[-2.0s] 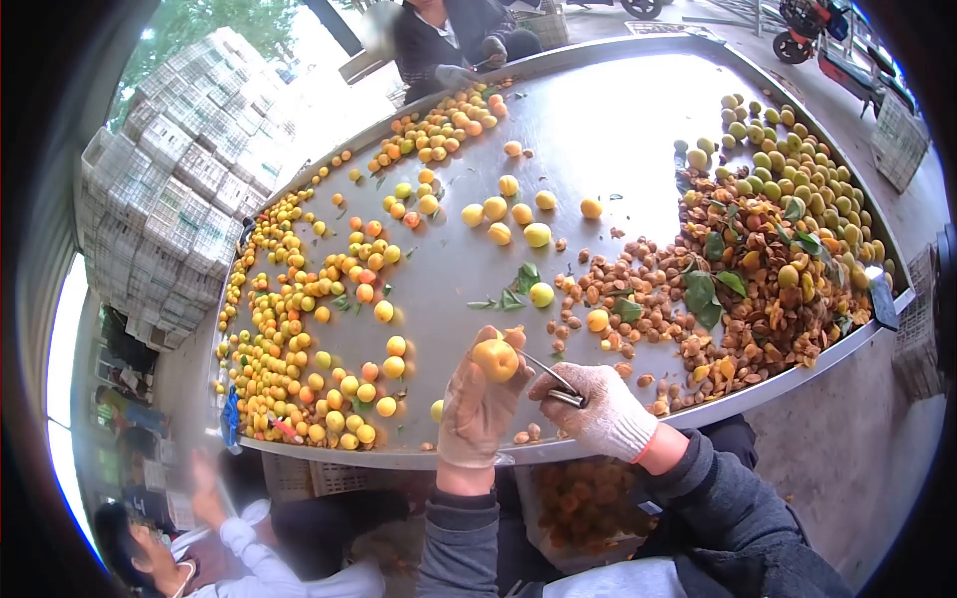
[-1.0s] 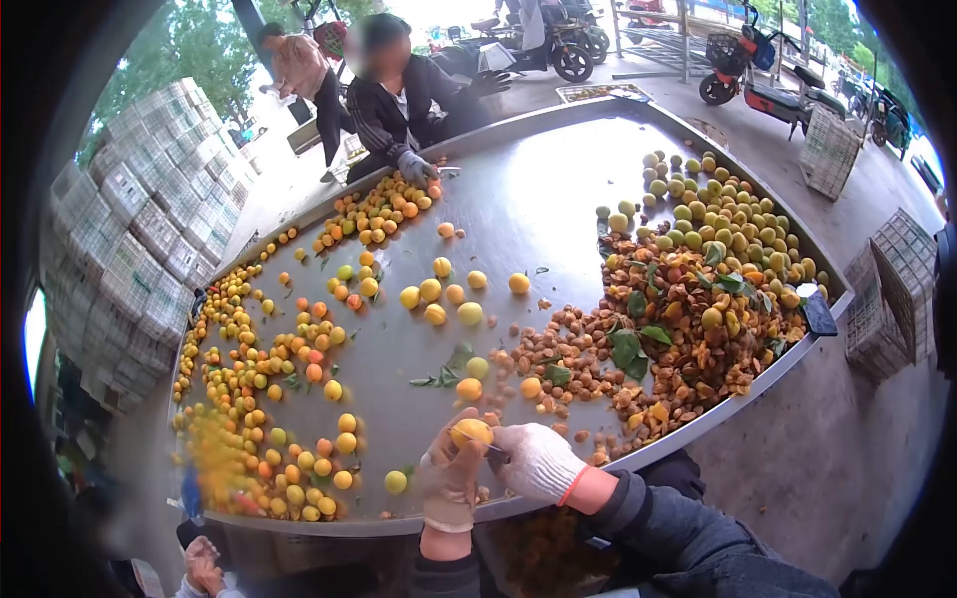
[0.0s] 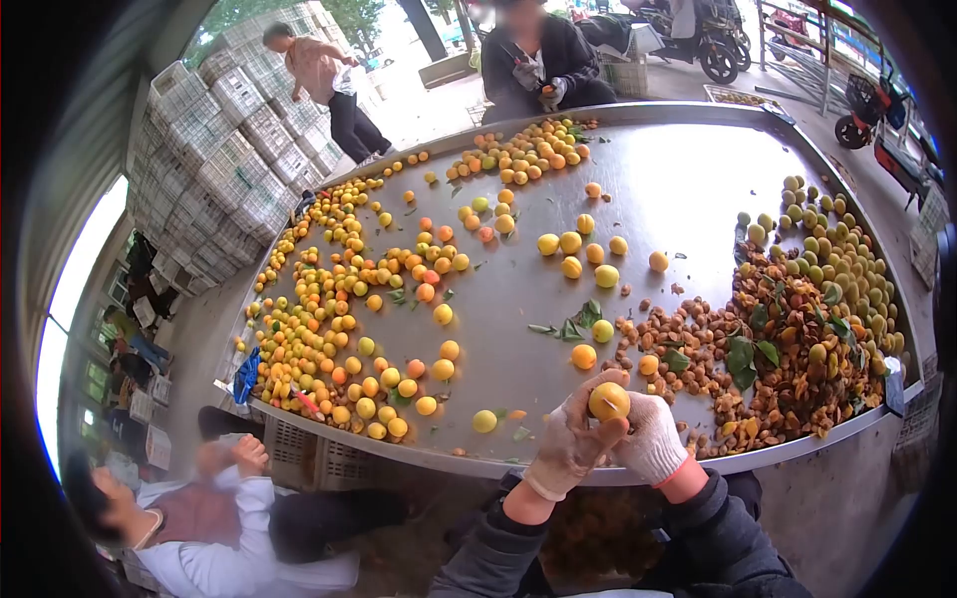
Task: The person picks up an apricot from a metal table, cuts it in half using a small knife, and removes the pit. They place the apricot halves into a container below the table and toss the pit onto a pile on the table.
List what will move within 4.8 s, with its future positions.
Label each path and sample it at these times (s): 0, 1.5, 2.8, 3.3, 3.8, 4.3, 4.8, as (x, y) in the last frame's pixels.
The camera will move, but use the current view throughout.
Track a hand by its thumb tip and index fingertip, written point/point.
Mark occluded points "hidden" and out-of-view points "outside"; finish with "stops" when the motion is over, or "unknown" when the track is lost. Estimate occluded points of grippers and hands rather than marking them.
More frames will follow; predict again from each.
small knife with red handle: (624, 417) (625, 422) (648, 372) (654, 390) (682, 385) (661, 379) (736, 392)
yellow-orange apricot: (609, 401) (614, 401) (598, 408) (615, 409) (582, 392) (617, 416) (634, 426)
left hand: (632, 425)/(613, 372) (634, 419)/(610, 374) (616, 422)/(594, 376) (628, 419)/(623, 389) (553, 378)/(583, 374) (590, 389)/(622, 402) (623, 398)/(640, 405)
right hand: (600, 432)/(599, 412) (606, 424)/(604, 412) (615, 399)/(609, 389) (626, 406)/(620, 384) (657, 394)/(647, 377) (638, 395)/(626, 380) (699, 370)/(704, 358)

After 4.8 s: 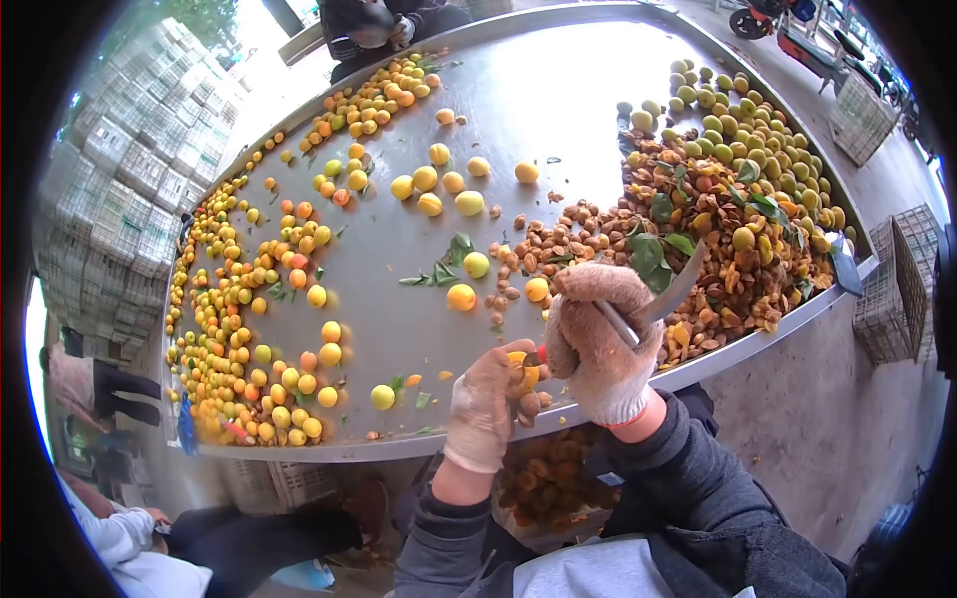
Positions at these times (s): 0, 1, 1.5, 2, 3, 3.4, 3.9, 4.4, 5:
small knife with red handle: (628, 320) (591, 305) (606, 289) (473, 357) (562, 284) (583, 287) (559, 290) (508, 335) (493, 360)
yellow-orange apricot: (522, 374) (518, 386) (535, 389) (462, 334) (522, 444) hidden hidden hidden hidden
yellow apricot: (329, 354) (329, 354) (329, 354) (329, 354) (329, 354) (329, 354) (334, 359) (403, 341) (448, 341)
left hand: (493, 347)/(526, 345) (499, 349)/(516, 346) (519, 354)/(539, 336) (444, 340)/(463, 311) (507, 442)/(529, 397) (424, 370)/(415, 343) (345, 364)/(328, 349) (372, 346)/(398, 312) (426, 351)/(443, 309)
right hand: (567, 300)/(567, 285) (543, 294)/(536, 273) (574, 270)/(572, 246) (481, 370)/(468, 343) (518, 298)/(522, 290) (566, 248)/(550, 252) (518, 302)/(510, 293) (489, 360)/(476, 353) (484, 380)/(467, 363)

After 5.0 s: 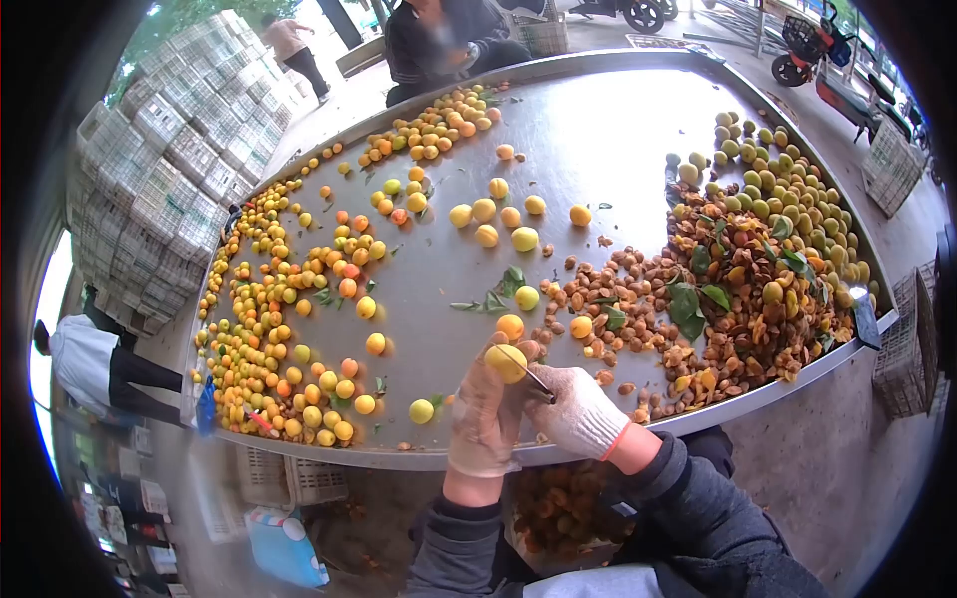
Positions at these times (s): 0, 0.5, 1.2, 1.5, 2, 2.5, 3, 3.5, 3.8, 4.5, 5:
small knife with red handle: (540, 386) (537, 402) (521, 398) (523, 408) (533, 402) (539, 402) (523, 386) (548, 367) (563, 356) (638, 336) (661, 357)
yellow apricot: (505, 363) (507, 382) (501, 392) (509, 396) (518, 386) (513, 386) (516, 383) (531, 372) (527, 376) (496, 391) (556, 404)
left hand: (485, 370)/(501, 334) (523, 395)/(511, 343) (531, 415)/(502, 360) (544, 420)/(513, 366) (538, 403)/(507, 360) (541, 403)/(506, 360) (535, 403)/(509, 356) (544, 390)/(524, 346) (528, 385)/(517, 348) (460, 364)/(509, 365) (534, 374)/(560, 386)
right hand: (529, 403)/(515, 386) (525, 412)/(518, 403) (504, 422)/(499, 409) (511, 418)/(506, 399) (516, 410)/(513, 394) (522, 412)/(510, 399) (507, 430)/(502, 432) (523, 385)/(524, 349) (528, 379)/(521, 359) (609, 312)/(601, 291) (624, 339)/(625, 309)

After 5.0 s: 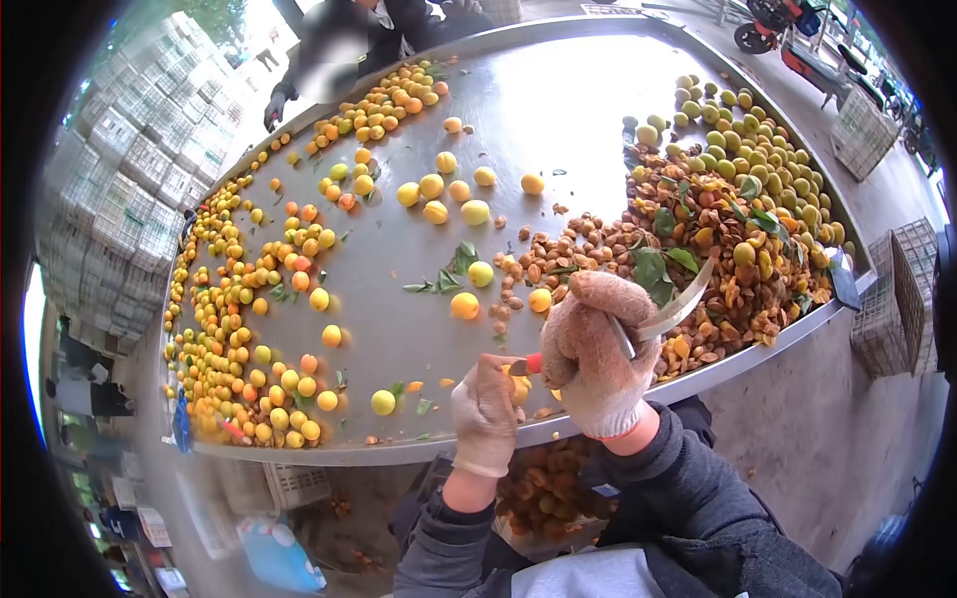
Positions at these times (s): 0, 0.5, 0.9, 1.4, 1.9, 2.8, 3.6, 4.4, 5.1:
small knife with red handle: (625, 332) (598, 296) (599, 312) (586, 300) (463, 389) (631, 275) (646, 270) (510, 370) (500, 378)
yellow apricot: (516, 387) (521, 394) (508, 392) (492, 391) (522, 389) (570, 385) hidden hidden hidden
orange apricot: (465, 306) (465, 306) (465, 306) (465, 306) (465, 306) (465, 306) (465, 306) (465, 344) (470, 362)
left hand: (488, 357)/(519, 366) (509, 366)/(522, 380) (486, 355)/(512, 374) (467, 351)/(507, 371) (438, 343)/(460, 333) (540, 372)/(534, 355) (456, 319)/(452, 316) (458, 360)/(466, 316) (497, 380)/(469, 329)
right hand: (580, 313)/(578, 280) (567, 267)/(556, 250) (560, 293)/(553, 277) (576, 255)/(570, 235) (479, 400)/(470, 376) (590, 267)/(585, 263) (608, 267)/(598, 261) (506, 383)/(492, 372) (493, 384)/(471, 371)

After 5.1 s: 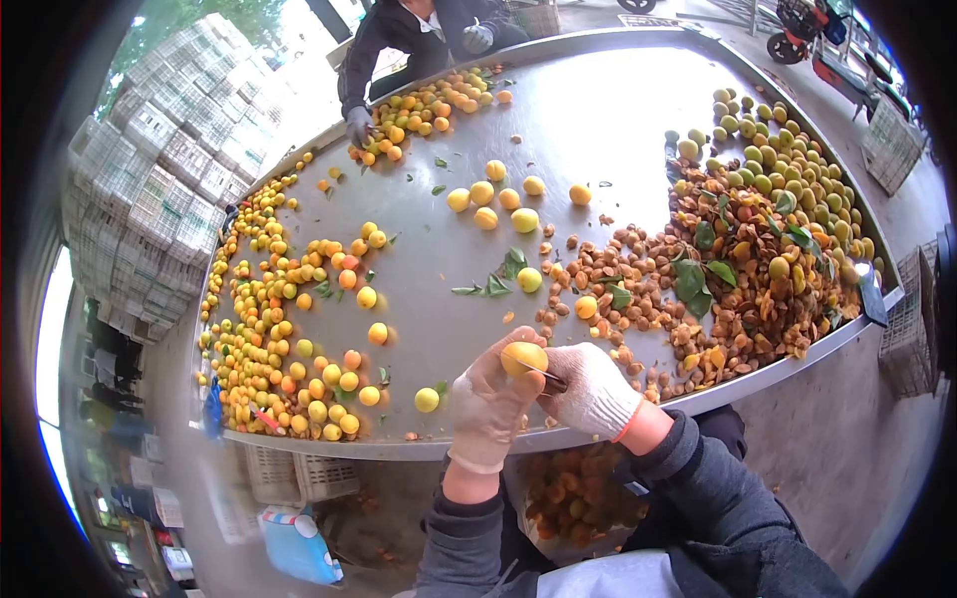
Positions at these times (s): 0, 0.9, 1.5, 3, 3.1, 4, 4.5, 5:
small knife with red handle: (549, 378) (545, 383) (549, 382) (649, 326) (653, 327) (585, 329) (523, 362) (556, 357)
orange apricot: (523, 360) (518, 368) (520, 365) (531, 384) (535, 390) (559, 418) (541, 386) (525, 356)
left hand: (549, 377)/(523, 330) (546, 392)/(517, 335) (553, 385)/(514, 336) (485, 349)/(551, 359) (504, 350)/(562, 369) (527, 362)/(568, 401) (521, 365)/(516, 362) (501, 348)/(513, 328)
right hand: (541, 384)/(522, 370) (530, 397)/(512, 375) (526, 393)/(520, 370) (637, 290)/(629, 263) (636, 296)/(626, 268) (577, 285)/(568, 272) (519, 382)/(519, 357) (541, 365)/(553, 357)

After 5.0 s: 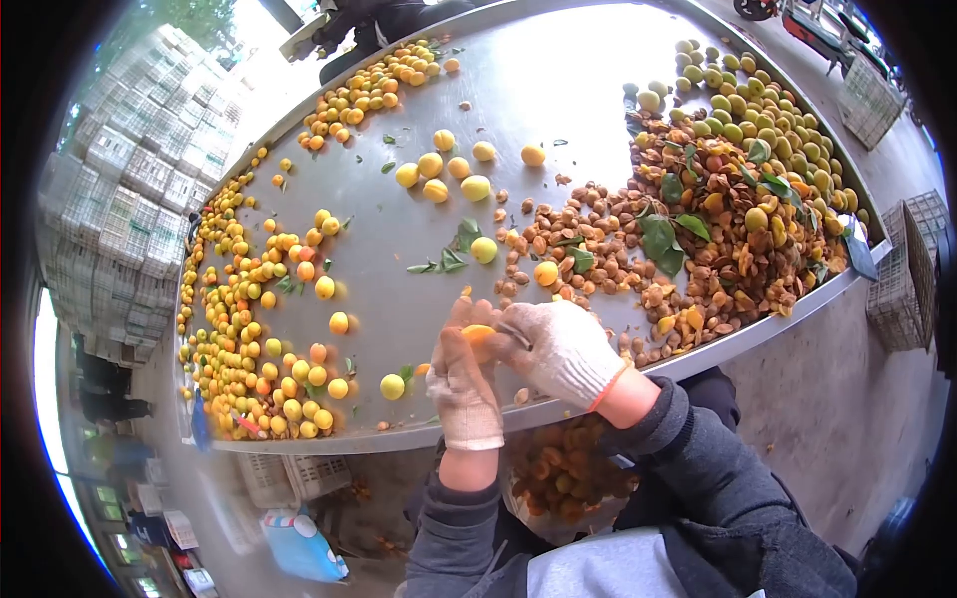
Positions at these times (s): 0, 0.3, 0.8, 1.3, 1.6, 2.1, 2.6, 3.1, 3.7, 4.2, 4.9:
small knife with red handle: (510, 333) (523, 328) (617, 257) (581, 261) (560, 306) (536, 310) (494, 362) (497, 357) (495, 358) (489, 365) (502, 374)
orange apricot: (477, 335) (488, 331) (557, 361) hidden hidden hidden hidden hidden hidden hidden hidden
pale yellow apricot: (292, 408) (292, 408) (292, 408) (292, 408) (292, 408) (285, 400) (422, 333) (459, 339) (453, 341) (469, 352) (468, 359)
left hand: (447, 330)/(464, 305) (500, 331)/(478, 301) (560, 364)/(546, 352) (396, 408)/(377, 391) (287, 403)/(277, 400) (295, 400)/(276, 390) (392, 344)/(423, 310) (456, 345)/(452, 315) (485, 359)/(449, 314) (508, 365)/(460, 321) (486, 380)/(472, 323)
right hand: (494, 343)/(507, 333) (509, 333)/(512, 330) (572, 260)/(571, 260) (543, 280)/(539, 284) (527, 287)/(511, 289) (504, 330)/(493, 323) (485, 382)/(469, 373) (486, 368)/(478, 358) (481, 378)/(466, 368) (483, 385)/(468, 364) (488, 392)/(469, 374)

